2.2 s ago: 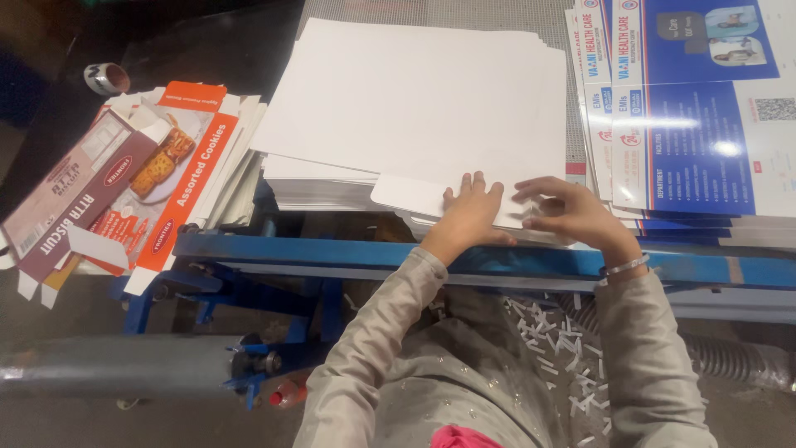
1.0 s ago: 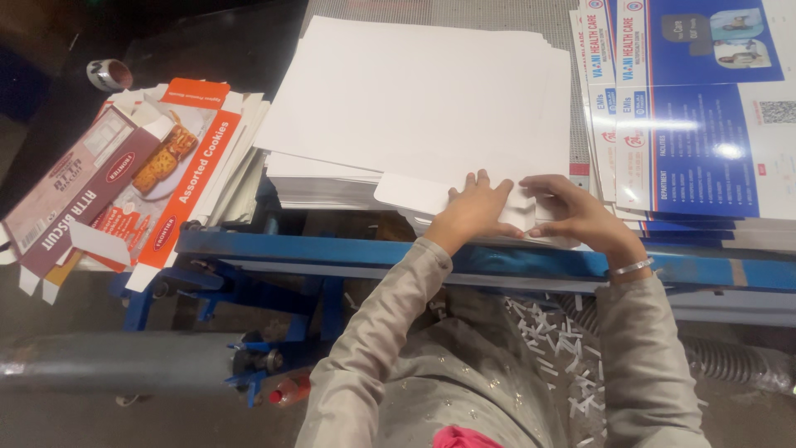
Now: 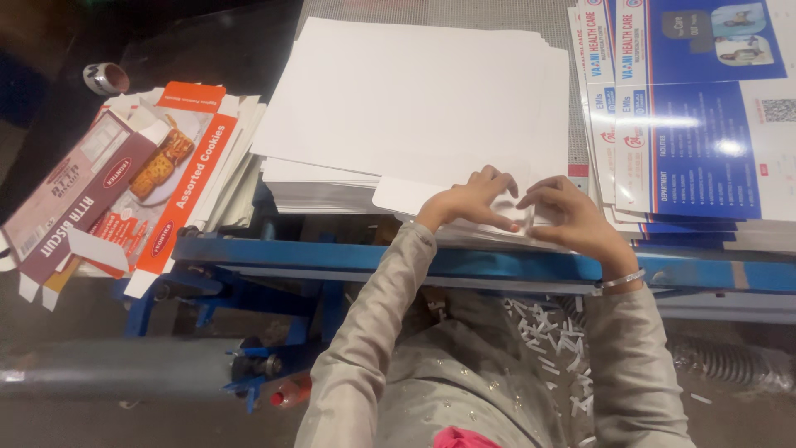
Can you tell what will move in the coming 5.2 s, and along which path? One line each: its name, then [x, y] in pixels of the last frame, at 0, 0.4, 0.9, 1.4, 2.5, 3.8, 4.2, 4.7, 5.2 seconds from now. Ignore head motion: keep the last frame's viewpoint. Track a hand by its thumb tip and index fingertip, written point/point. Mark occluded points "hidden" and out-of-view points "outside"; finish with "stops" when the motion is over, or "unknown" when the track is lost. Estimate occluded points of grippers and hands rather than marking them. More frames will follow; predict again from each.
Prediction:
left hand: [514, 233]/[513, 196] [522, 237]/[513, 206] [518, 231]/[519, 204] [509, 229]/[511, 208] [482, 215]/[484, 203] [480, 212]/[484, 202] [481, 220]/[490, 210] [481, 218]/[487, 204] [485, 213]/[486, 204]
right hand: [531, 233]/[523, 211] [528, 221]/[524, 197] [523, 208]/[527, 198] [530, 231]/[519, 218] [488, 205]/[485, 194] [485, 205]/[485, 197] [494, 215]/[494, 211] [490, 211]/[488, 200] [522, 213]/[523, 202]

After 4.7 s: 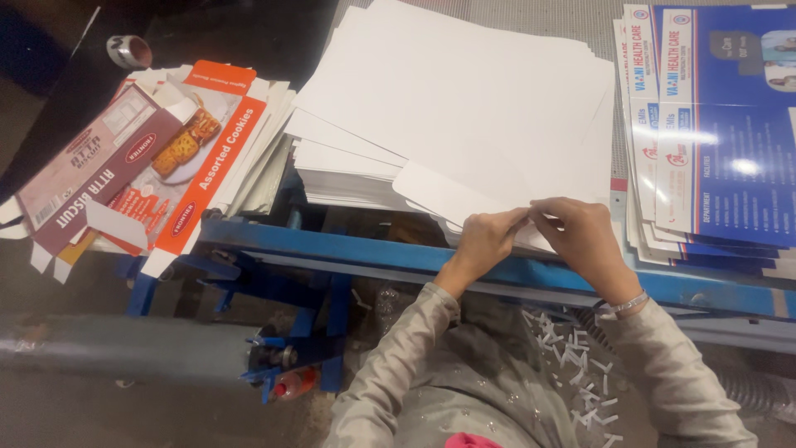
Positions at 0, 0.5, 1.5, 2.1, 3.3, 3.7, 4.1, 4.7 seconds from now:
white-backed blue health care folder sheet: [463, 108] [462, 109] [450, 109] [447, 110] [439, 109] [450, 106] [447, 111] [456, 112]
left hand: [523, 223]/[530, 210] [529, 219]/[530, 210] [458, 186]/[461, 179] [471, 169]/[490, 148] [507, 168]/[499, 121] [518, 175]/[519, 132] [517, 162]/[514, 133] [525, 214]/[506, 160]
right hand: [535, 216]/[534, 205] [567, 221]/[570, 210] [579, 188]/[580, 183] [566, 179]/[572, 182] [495, 140]/[508, 102] [484, 186]/[484, 139] [513, 199]/[522, 160] [559, 213]/[554, 202]

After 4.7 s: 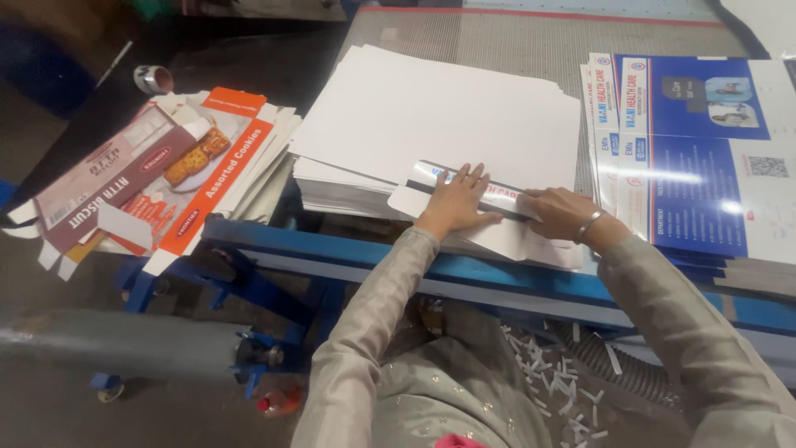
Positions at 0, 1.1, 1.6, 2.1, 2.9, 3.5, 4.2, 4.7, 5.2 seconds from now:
white-backed blue health care folder sheet: [440, 129] [462, 144] [607, 147] [712, 149] stops
left hand: [501, 221]/[486, 174] [406, 146]/[395, 131] [484, 245]/[469, 196] [491, 263]/[481, 215] [498, 217]/[501, 206] [496, 219]/[501, 208] [496, 222]/[504, 210] [496, 220]/[501, 210] [498, 223]/[499, 215]
right hand: [530, 219]/[527, 210] [632, 194]/[621, 202] unknown

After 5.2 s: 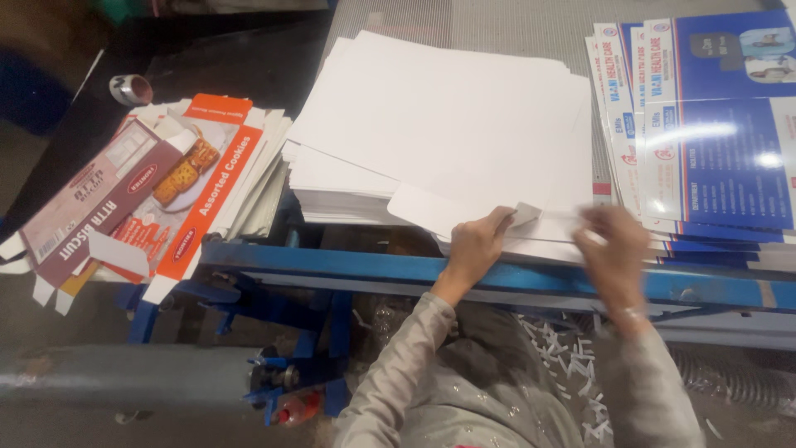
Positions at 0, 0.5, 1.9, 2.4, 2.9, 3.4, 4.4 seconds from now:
left hand: [514, 220]/[514, 212] [516, 225]/[518, 220] [484, 185]/[487, 162] [477, 203]/[484, 172] [474, 203]/[484, 189] [479, 218]/[481, 186] [395, 213]/[406, 195]
right hand: [580, 228]/[589, 219] [554, 237]/[556, 223] [549, 192]/[557, 185] [466, 191]/[466, 143] [478, 197]/[478, 169] [524, 260]/[526, 219] [536, 252]/[531, 240]

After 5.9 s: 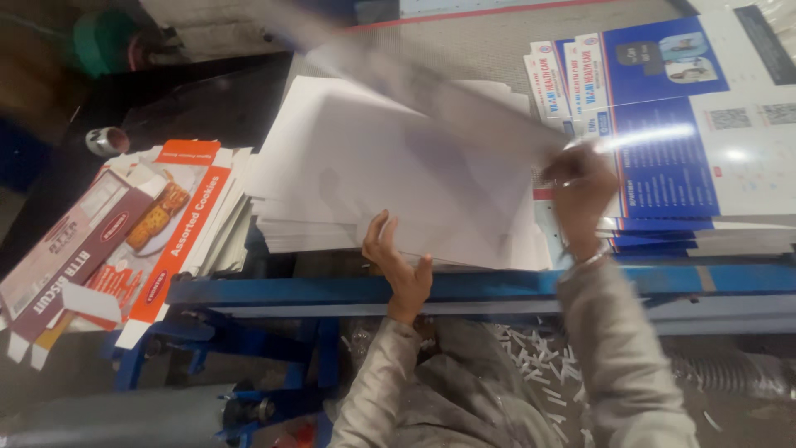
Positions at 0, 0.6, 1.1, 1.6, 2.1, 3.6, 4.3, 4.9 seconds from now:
white-backed blue health care folder sheet: [429, 90] [691, 118] [689, 117] [671, 124] stops
white-backed blue health care folder sheet: [398, 172] [398, 172] [398, 172] [398, 172] [384, 158] [381, 158] [384, 157] [374, 160]
left hand: [433, 252]/[399, 216] [431, 223]/[408, 208] [428, 225]/[409, 212] [484, 281]/[463, 235] [485, 273]/[467, 236] [463, 240]/[463, 229] [465, 242]/[466, 235] [460, 243]/[455, 238]
right hand: [563, 158]/[560, 167] outside outside [743, 222]/[772, 184] [502, 268]/[499, 256] [473, 232]/[473, 215] [499, 233]/[507, 220] [488, 245]/[488, 231]

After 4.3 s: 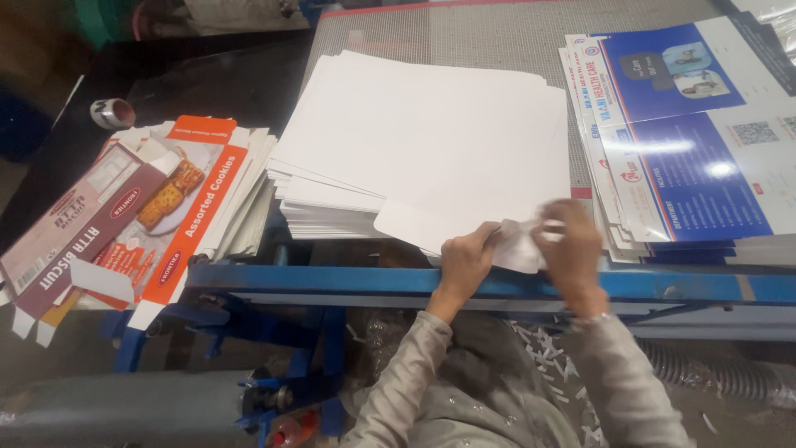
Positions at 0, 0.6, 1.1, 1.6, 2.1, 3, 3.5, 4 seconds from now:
left hand: [499, 234]/[499, 227] [497, 234]/[492, 230] [446, 212]/[431, 197] [450, 189]/[426, 160] [441, 188]/[442, 162] [490, 202]/[495, 168] [492, 192]/[494, 166] [439, 210]/[421, 177]
right hand: [533, 226]/[544, 213] [526, 238]/[526, 224] [540, 218]/[545, 214] [540, 208]/[549, 214] [430, 221]/[430, 178] [480, 169]/[496, 122] [494, 216]/[505, 171] [520, 250]/[517, 220]

